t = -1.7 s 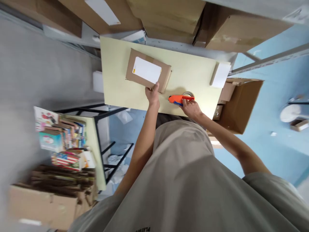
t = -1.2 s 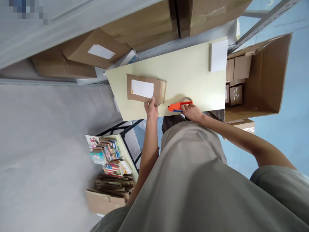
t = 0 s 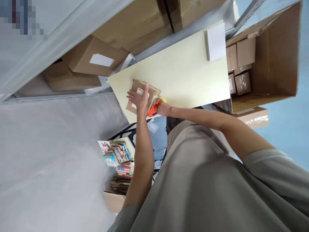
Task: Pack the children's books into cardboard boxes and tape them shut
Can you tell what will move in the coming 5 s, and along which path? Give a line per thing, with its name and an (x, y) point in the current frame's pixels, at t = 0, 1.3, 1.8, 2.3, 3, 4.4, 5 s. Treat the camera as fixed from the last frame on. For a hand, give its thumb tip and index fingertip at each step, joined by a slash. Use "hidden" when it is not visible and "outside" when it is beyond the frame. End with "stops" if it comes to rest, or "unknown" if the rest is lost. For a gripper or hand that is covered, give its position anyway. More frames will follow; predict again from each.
small cardboard box: hidden (143, 105) (143, 103) (142, 103) (115, 118) (158, 86) (158, 89)
orange and blue tape dispenser: (156, 108) (169, 96) (180, 83) (158, 58) outside outside outside
right hand: (160, 109)/(157, 108) (173, 97)/(169, 97) (184, 89)/(179, 85) unknown

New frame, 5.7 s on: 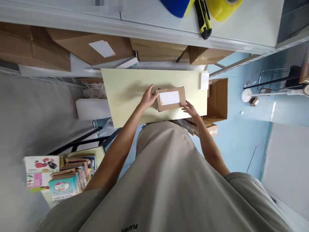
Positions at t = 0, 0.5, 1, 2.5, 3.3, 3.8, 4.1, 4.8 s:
small cardboard box: (171, 99) (173, 104) (171, 95) (178, 92) stops
white adhesive label: hidden hidden hidden (200, 79) (205, 76) (206, 75) (207, 74) (224, 79)
left hand: (157, 95)/(155, 87) (163, 101)/(163, 99) (159, 89)/(154, 86) (180, 92)/(173, 82) (200, 89)/(200, 79) (200, 85)/(198, 77) (202, 85)/(199, 77) (207, 86)/(202, 80)
right hand: (180, 105)/(181, 101) (183, 111)/(181, 107) unknown

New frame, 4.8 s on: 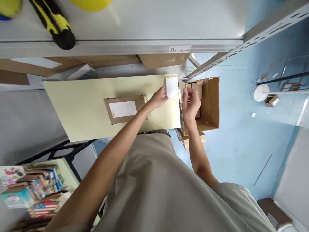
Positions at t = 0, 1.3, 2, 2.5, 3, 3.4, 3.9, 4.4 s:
white adhesive label: (184, 92) (86, 138) (57, 157) (65, 139) (75, 140) (76, 135) (104, 130) (111, 131)
left hand: (170, 98)/(168, 89) (61, 160)/(70, 156) (48, 165)/(57, 161) unknown
right hand: (186, 88)/(182, 89) (83, 137)/(106, 131) (38, 166)/(51, 164) (51, 152)/(71, 150) (64, 153)/(81, 151) (67, 150)/(67, 149) (117, 128)/(121, 126) (117, 142)/(118, 144)

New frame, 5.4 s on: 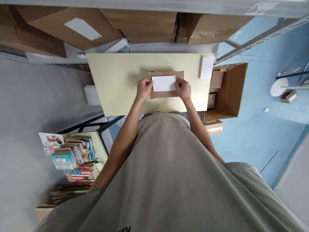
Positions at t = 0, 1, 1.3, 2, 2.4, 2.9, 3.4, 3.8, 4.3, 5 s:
small cardboard box: (166, 84) (166, 84) (166, 84) (167, 84) (168, 84) (167, 85) (171, 97) (193, 102) (219, 107) (213, 100)
white adhesive label: (164, 83) (164, 83) (164, 83) (165, 83) (165, 83) (165, 84) (195, 92) (215, 96) (236, 101) hidden
right hand: (174, 82)/(175, 85) (172, 83)/(173, 77) (157, 97)/(161, 83) (149, 91)/(153, 76) (152, 100)/(157, 86) (176, 96)/(187, 88) (197, 100)/(191, 98) (215, 108)/(212, 103) (233, 116)/(228, 118) (224, 110)/(220, 112)

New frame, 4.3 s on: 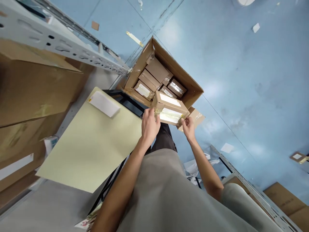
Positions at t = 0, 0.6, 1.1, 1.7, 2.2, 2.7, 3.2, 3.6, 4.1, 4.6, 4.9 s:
small cardboard box: (170, 109) (171, 93) (171, 93) hidden hidden hidden hidden hidden hidden hidden hidden
green children's book: hidden hidden hidden (100, 231) (100, 231) (100, 231) (100, 231) (100, 231) (100, 231) (97, 231) outside
white and pink children's book: (87, 222) (87, 222) (87, 222) (87, 222) (87, 222) (87, 222) (87, 222) (87, 222) (92, 222) (97, 206) (95, 211)
left hand: (157, 116)/(158, 107) (172, 98)/(169, 90) (149, 132)/(150, 129) (92, 226)/(92, 215) outside outside outside (128, 227)/(128, 228) outside outside/(102, 229) outside
right hand: (181, 117)/(182, 118) (184, 100)/(184, 101) (169, 118)/(170, 120) (92, 192)/(89, 180) outside/(84, 228) outside outside outside outside (91, 217)/(89, 213) (87, 223)/(87, 218)

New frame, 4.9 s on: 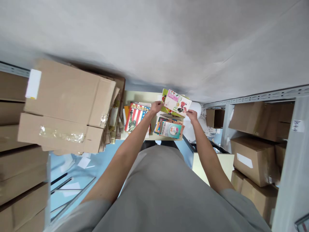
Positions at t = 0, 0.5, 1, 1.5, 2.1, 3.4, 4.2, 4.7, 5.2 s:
green children's book: (169, 104) (148, 98) (132, 112) (108, 107) (109, 105) (227, 205) (237, 227) (240, 226) (239, 231)
left hand: (168, 101)/(165, 106) (133, 105)/(137, 104) (75, 113)/(77, 101) (81, 124)/(80, 113) (85, 125)/(83, 115) (230, 208)/(218, 192) (233, 230)/(234, 211) outside/(229, 218) outside/(232, 219)
right hand: (184, 109)/(185, 111) (179, 108)/(184, 104) (138, 121)/(146, 119) (109, 110)/(120, 113) (110, 108)/(120, 112) (234, 227)/(225, 211) outside/(235, 229) outside/(239, 225) outside

